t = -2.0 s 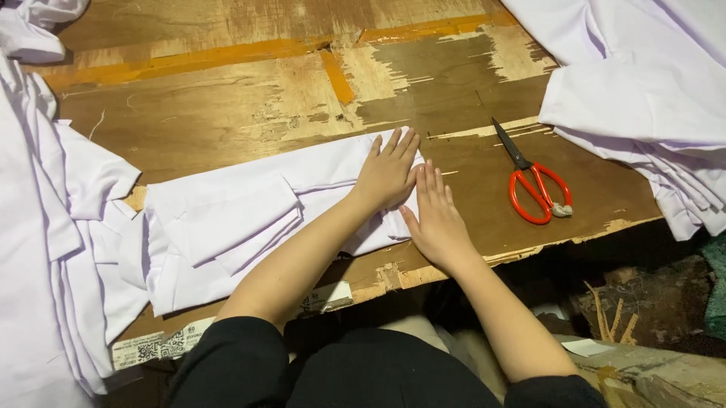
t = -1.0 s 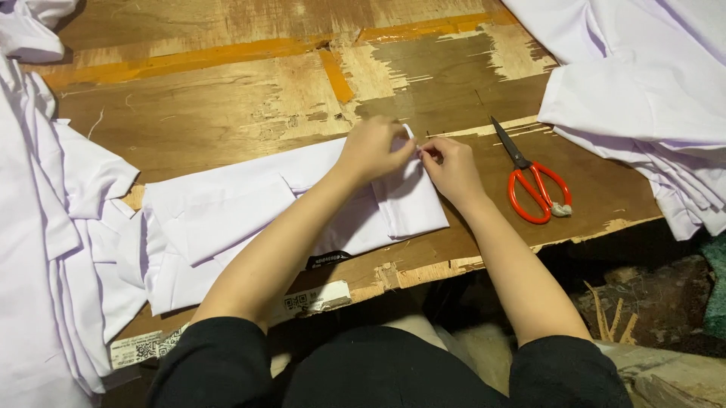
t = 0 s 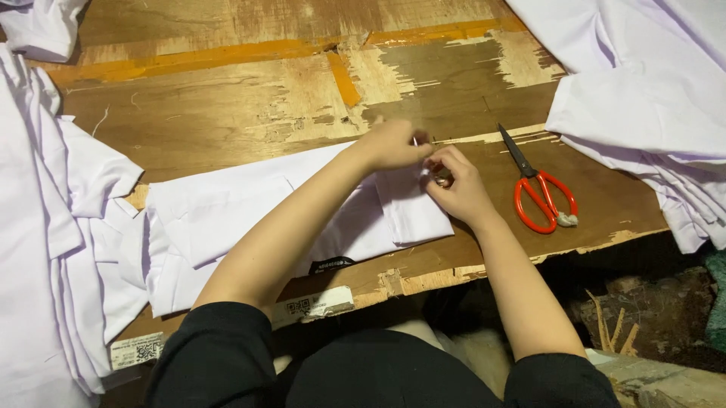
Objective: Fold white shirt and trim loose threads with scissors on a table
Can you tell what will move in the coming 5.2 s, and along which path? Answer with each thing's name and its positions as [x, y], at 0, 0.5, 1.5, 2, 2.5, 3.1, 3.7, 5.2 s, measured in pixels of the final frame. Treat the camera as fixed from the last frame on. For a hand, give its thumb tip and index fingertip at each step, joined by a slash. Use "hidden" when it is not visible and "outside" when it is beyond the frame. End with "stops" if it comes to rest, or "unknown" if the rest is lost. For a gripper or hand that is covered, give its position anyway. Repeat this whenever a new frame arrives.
left hand: [437, 149]/[424, 152] [406, 167]/[418, 163] [426, 164]/[432, 165] [416, 162]/[420, 164] [413, 169]/[415, 168] [391, 136]/[380, 135] [404, 137]/[400, 125] [417, 172]/[415, 173]
right hand: [424, 182]/[425, 167] [433, 177]/[429, 168] [450, 168]/[443, 156] [435, 180]/[432, 166] [442, 188]/[442, 176] [444, 164]/[440, 165] [431, 178]/[424, 170] [422, 170]/[420, 163]

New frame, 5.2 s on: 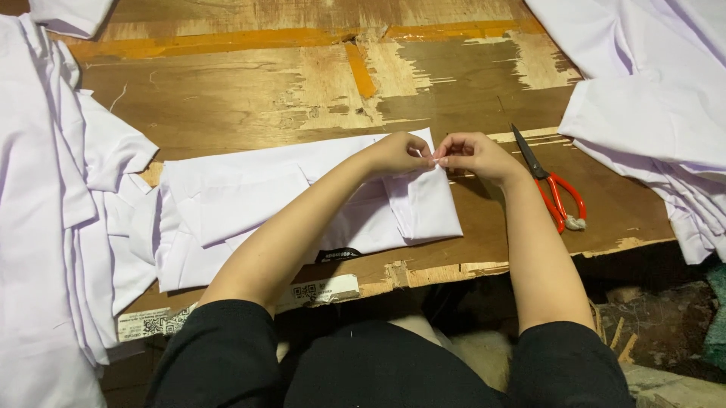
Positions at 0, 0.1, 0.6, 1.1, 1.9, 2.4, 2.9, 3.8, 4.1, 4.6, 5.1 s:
white collared shirt: [304, 207] [303, 207] [304, 207] [309, 207] [306, 204] [255, 211] [222, 207] [217, 206] [217, 208] [210, 209] [209, 215]
left hand: [431, 166]/[429, 167] [427, 163]/[420, 166] [404, 169]/[398, 166] [425, 212]/[417, 177] [402, 189]/[395, 161] [300, 140]/[337, 122] [158, 165]/[187, 172] [145, 198]/[145, 190] [145, 203]/[142, 195] [145, 206]/[124, 199] [183, 193]/[164, 164]
right hand: [436, 164]/[435, 156] [438, 164]/[436, 157] [425, 173]/[428, 158] [429, 178]/[442, 182] [419, 167]/[427, 167] [320, 140]/[331, 80] [128, 211]/[138, 151] [252, 113]/[268, 133] [254, 133]/[264, 122] [303, 253]/[288, 232] [252, 199]/[246, 166]

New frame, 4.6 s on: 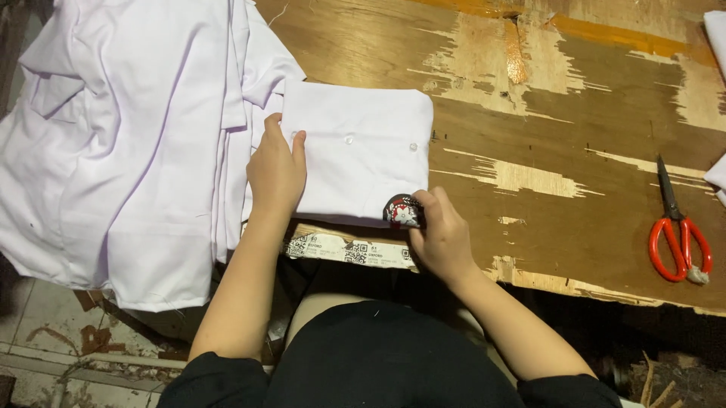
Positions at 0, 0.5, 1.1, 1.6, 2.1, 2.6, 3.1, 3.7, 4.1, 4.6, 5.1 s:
white collared shirt: [354, 153] [365, 160] [352, 165] [352, 161] [441, 190] stops
left hand: [299, 132]/[278, 120] [342, 130]/[335, 98] [398, 179]/[382, 144] [413, 245]/[431, 221] [385, 282]/[392, 265] [449, 226]/[445, 189] [439, 218]/[435, 183] [440, 220]/[437, 183] [442, 220]/[437, 183] [443, 220]/[438, 185] [411, 279]/[411, 236]
right hand: [417, 222]/[417, 197] [415, 156]/[419, 122] [399, 124]/[409, 96] [384, 133]/[400, 115] [482, 223]/[486, 230] [542, 170]/[540, 157] [576, 123]/[568, 117] [494, 198]/[513, 154] [483, 222]/[501, 187] [472, 242]/[479, 207] [492, 280]/[532, 242]

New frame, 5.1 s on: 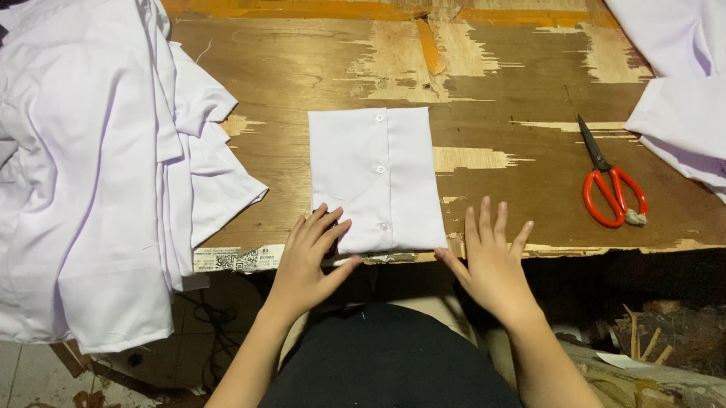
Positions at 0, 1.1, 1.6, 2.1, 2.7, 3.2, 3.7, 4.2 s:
white collared shirt: [375, 181] [378, 121] [384, 183] [386, 181] [382, 172] [385, 177] stops
left hand: [359, 265]/[351, 224] [366, 184]/[353, 162] [347, 173]/[302, 135] [343, 162]/[315, 119] [388, 207]/[371, 168] [333, 147]/[315, 132] [322, 120]/[323, 129] [321, 125]/[320, 138]
right hand: [439, 252]/[470, 210] [438, 131]/[447, 114] [460, 236]/[448, 241] [439, 145]/[437, 152] [407, 207]/[418, 164] [463, 144]/[459, 142] [432, 118]/[433, 114] [427, 124]/[429, 126]

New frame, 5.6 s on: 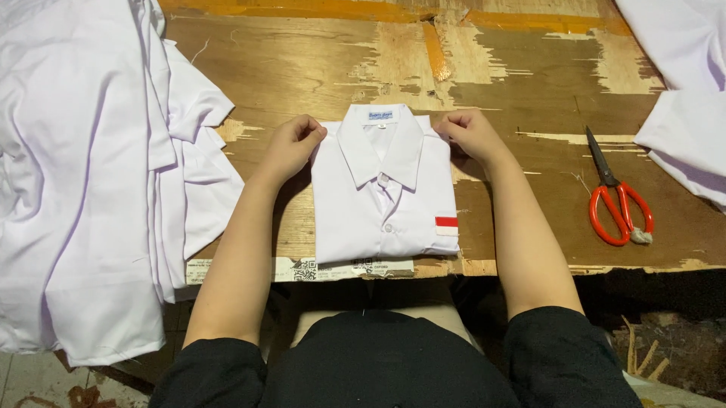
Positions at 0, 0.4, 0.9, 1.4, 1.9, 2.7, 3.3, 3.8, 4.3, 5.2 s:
white collared shirt: [383, 189] [383, 188] [381, 172] [383, 167] [386, 185] [383, 185] [383, 185] [385, 190] stops
left hand: [321, 129]/[322, 133] [328, 139]/[314, 137] [314, 129]/[308, 132] [320, 131]/[309, 119] [393, 197]/[382, 155] [381, 188]/[349, 143] [390, 250]/[377, 207] [385, 179]/[382, 163] [396, 149]/[378, 159] [377, 191]/[384, 184]
right hand: [434, 131]/[438, 138] [435, 131]/[437, 119] [429, 122]/[432, 108] [431, 126]/[433, 107] [430, 150]/[423, 128] [402, 160]/[422, 123] [407, 229]/[413, 192] [387, 214]/[391, 211] [381, 219]/[394, 202] [382, 220]/[387, 207]

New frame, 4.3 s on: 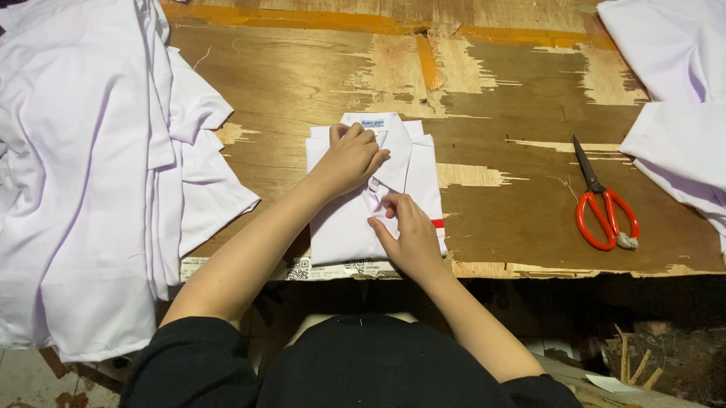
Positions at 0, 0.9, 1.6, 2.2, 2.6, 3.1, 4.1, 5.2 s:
white collared shirt: [374, 193] [376, 194] [374, 192] [372, 190] [372, 188] [372, 189] [383, 42] [382, 5]
left hand: [387, 153]/[370, 163] [368, 194]/[374, 187] [367, 196]/[374, 189] [371, 161]/[358, 127] [332, 177]/[306, 185] [336, 179]/[311, 166] [342, 28]/[328, 4] outside
right hand: [371, 220]/[384, 204] [372, 221]/[377, 208] [380, 236]/[370, 215] [370, 154]/[380, 124] [416, 181]/[433, 174] [411, 186]/[421, 184] [421, 40]/[428, 30] [419, 5]/outside

